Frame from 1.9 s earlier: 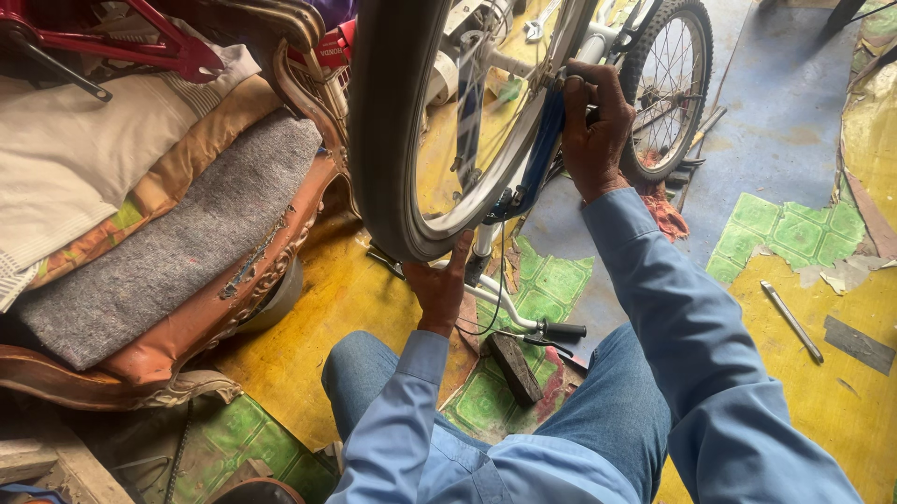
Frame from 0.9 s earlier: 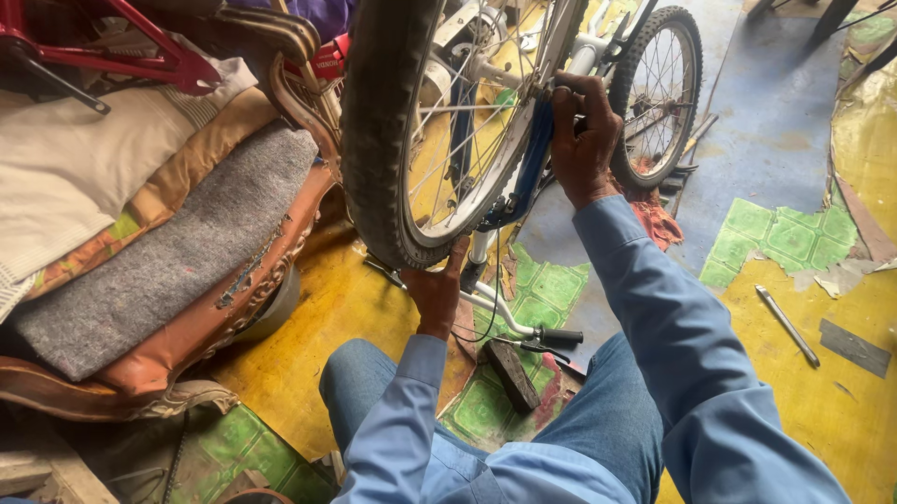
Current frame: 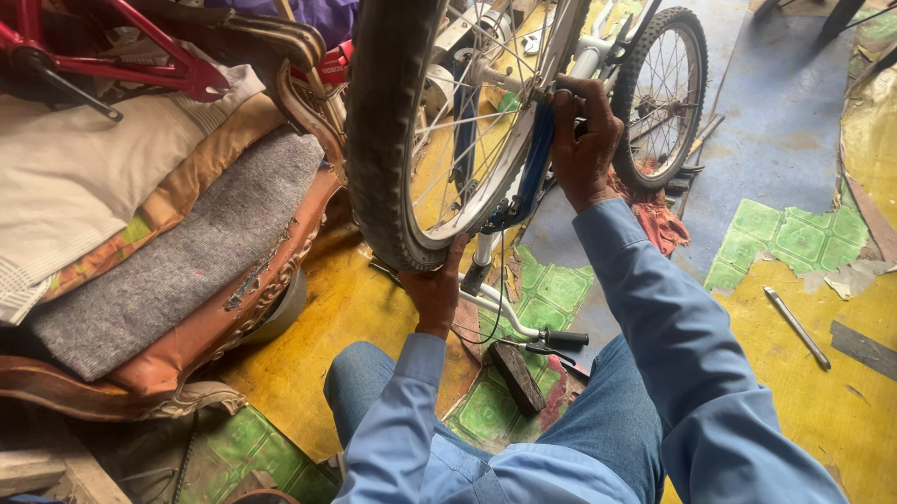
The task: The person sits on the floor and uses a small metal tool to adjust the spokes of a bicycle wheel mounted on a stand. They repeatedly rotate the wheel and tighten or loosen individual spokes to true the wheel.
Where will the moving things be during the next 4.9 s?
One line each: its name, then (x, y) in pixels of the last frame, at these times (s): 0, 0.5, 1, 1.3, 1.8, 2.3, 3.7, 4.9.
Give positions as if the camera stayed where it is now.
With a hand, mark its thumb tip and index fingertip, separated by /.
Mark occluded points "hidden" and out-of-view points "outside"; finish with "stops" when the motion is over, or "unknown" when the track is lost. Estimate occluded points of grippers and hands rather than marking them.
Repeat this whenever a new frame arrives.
small round metal spoke wrench: (563, 99) (562, 98) (562, 98) (564, 99) (565, 97) (567, 99) (568, 100) (466, 175)
left hand: (463, 242)/(445, 227) (458, 244)/(442, 234) (472, 251)/(452, 243) (462, 244)/(447, 233) (388, 212)/(406, 203) (447, 203)/(447, 190) (397, 175)/(399, 168) (449, 201)/(461, 201)
right hand: (564, 90)/(560, 84) (563, 90)/(560, 84) (564, 90)/(560, 82) (567, 91)/(564, 84) (568, 91)/(566, 82) (570, 91)/(566, 81) (570, 93)/(566, 82) (467, 180)/(480, 191)

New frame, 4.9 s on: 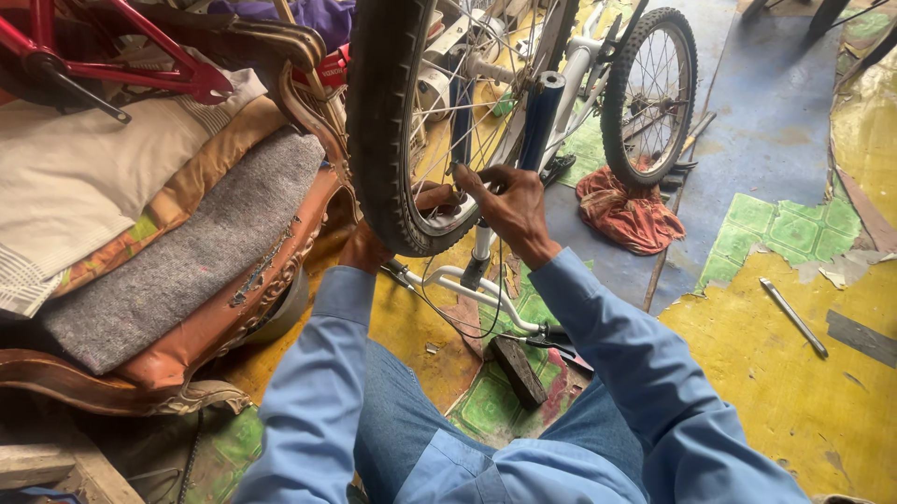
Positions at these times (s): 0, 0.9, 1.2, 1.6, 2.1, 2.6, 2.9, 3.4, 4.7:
left hand: (442, 197)/(455, 197) (425, 193)/(439, 178) (432, 198)/(443, 184) (420, 218)/(426, 187) (402, 199)/(409, 176) (433, 199)/(445, 175) (430, 198)/(440, 175) (389, 193)/(398, 175) (425, 190)/(437, 178)
right hand: (460, 176)/(474, 188) (467, 174)/(479, 177) (472, 176)/(484, 176) (474, 167)/(471, 182) (464, 176)/(474, 182) (477, 175)/(492, 171) (467, 162)/(465, 185) (462, 170)/(471, 182) (473, 176)/(485, 177)

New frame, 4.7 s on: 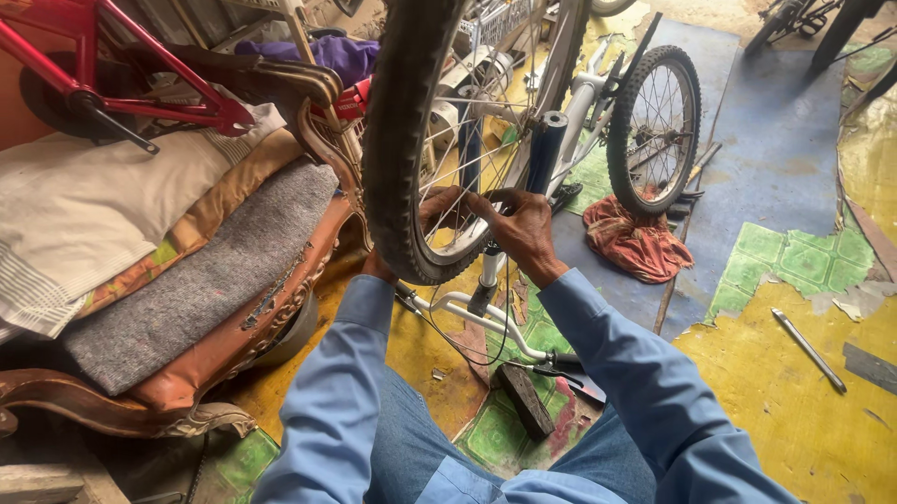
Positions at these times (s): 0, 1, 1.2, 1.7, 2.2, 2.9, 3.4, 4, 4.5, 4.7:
small round metal spoke wrench: (472, 200) (486, 230) (475, 226) (460, 221) (455, 223) (449, 230) stops
left hand: (427, 215)/(439, 204) (426, 217)/(442, 208) (434, 229)/(450, 216) (421, 250)/(433, 228) (421, 246)/(432, 224) (428, 237)/(439, 218) (427, 238)/(438, 219) (428, 234)/(439, 216) (421, 229)/(434, 212) (418, 229)/(429, 211)
right hand: (472, 201)/(484, 202) (492, 228)/(481, 221) (486, 226)/(473, 212) (474, 213)/(463, 203) (469, 221)/(458, 210) (459, 231)/(447, 217) (457, 234)/(452, 225) stops

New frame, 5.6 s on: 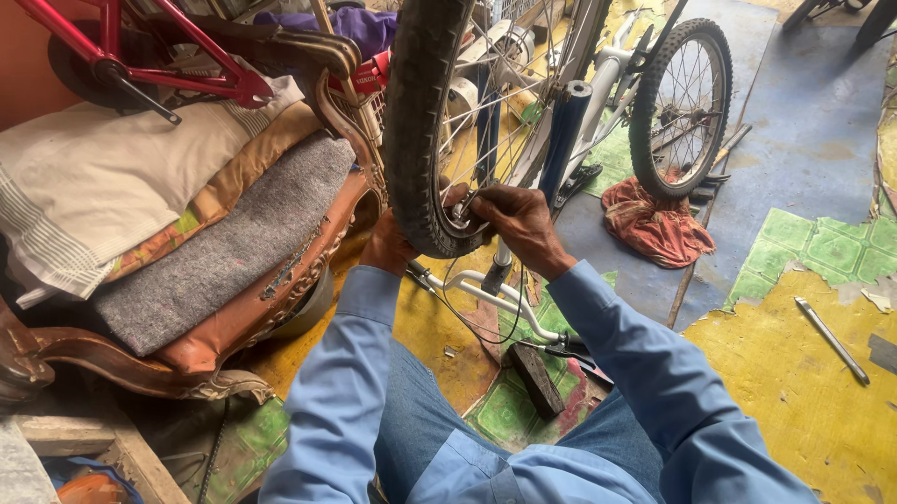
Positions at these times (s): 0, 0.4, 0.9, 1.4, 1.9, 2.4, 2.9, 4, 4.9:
bicycle front wheel with black knobby tire: (493, 98) (491, 99) (485, 95) (482, 98) (486, 97) (490, 97) (491, 97) (481, 99) (473, 100)
small round metal spoke wrench: (467, 209) (466, 208) (463, 202) (464, 216) (463, 204) (465, 206) (474, 208) (585, 97) (579, 104)
left hand: (432, 195)/(443, 188) (443, 198)/(446, 185) (435, 208)/(440, 188) (456, 204)/(457, 189) (440, 191)/(448, 181) (416, 197)/(444, 185) (436, 203)/(456, 190) (441, 204)/(442, 201) (440, 192)/(450, 201)
right hand: (475, 203)/(468, 199) (476, 205)/(467, 198) (484, 196)/(475, 201) (472, 218)/(462, 207) (461, 210)/(461, 207) (474, 210)/(468, 199) (484, 197)/(484, 194) (587, 92)/(577, 83) (584, 97)/(572, 84)

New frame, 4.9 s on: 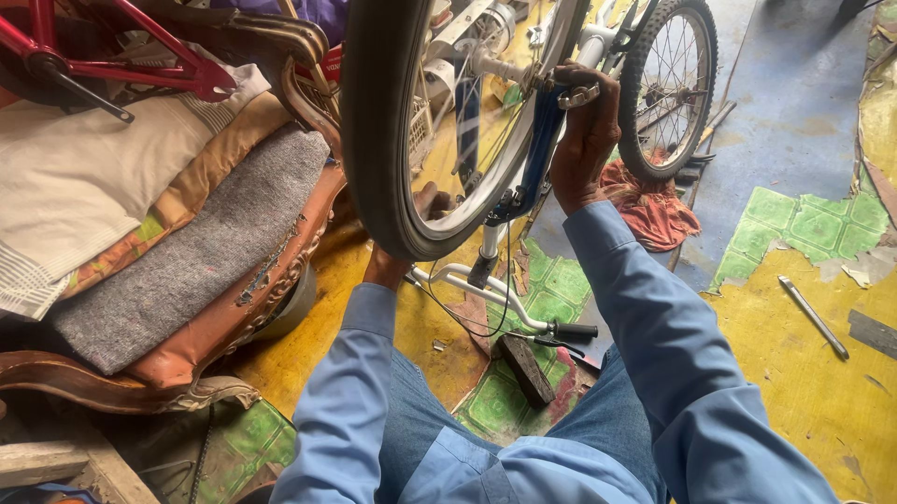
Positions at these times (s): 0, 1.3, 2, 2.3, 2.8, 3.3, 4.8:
left hand: (430, 190)/(440, 199) (435, 193)/(441, 199) (434, 198)/(444, 204) (425, 200)/(434, 195) (435, 203)/(446, 208) (433, 192)/(443, 194) (400, 167)/(411, 160)

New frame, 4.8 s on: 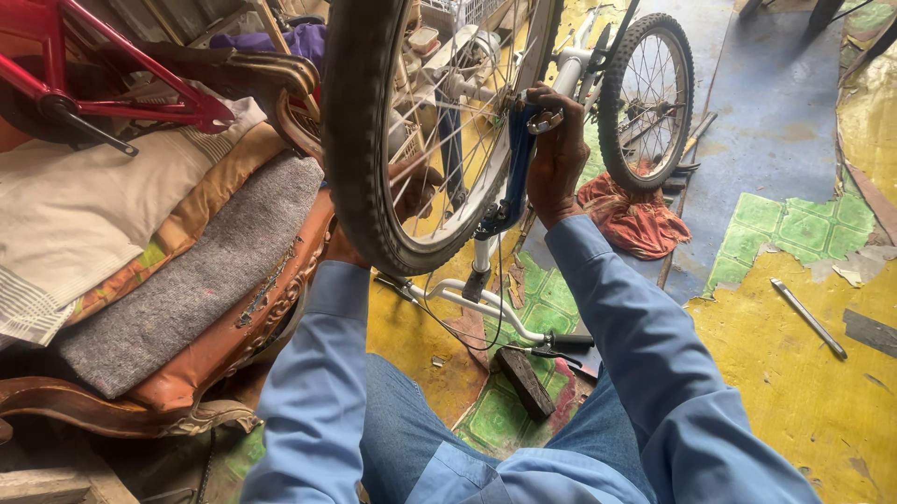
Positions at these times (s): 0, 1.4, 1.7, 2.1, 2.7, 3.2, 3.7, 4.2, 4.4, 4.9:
small round metal spoke wrench: (544, 120) (544, 123) (545, 122) (501, 194) (436, 221) (435, 219) (442, 220) (436, 220) stops
left hand: (384, 187)/(395, 179) (415, 198)/(429, 194) (426, 192)/(439, 189) (415, 237)/(421, 214) (421, 223)/(423, 209) (410, 222)/(423, 214) (422, 215)/(431, 206) (410, 212)/(413, 198) (402, 215)/(406, 199) (411, 233)/(411, 207)
right hand: (546, 114)/(542, 100) (546, 116)/(542, 103) (546, 116)/(542, 104) (500, 199)/(493, 192) (439, 211)/(432, 211) (438, 213)/(441, 219) (450, 209)/(440, 212) (440, 204)/(435, 209) (439, 205)/(435, 217) (437, 209)/(435, 221)

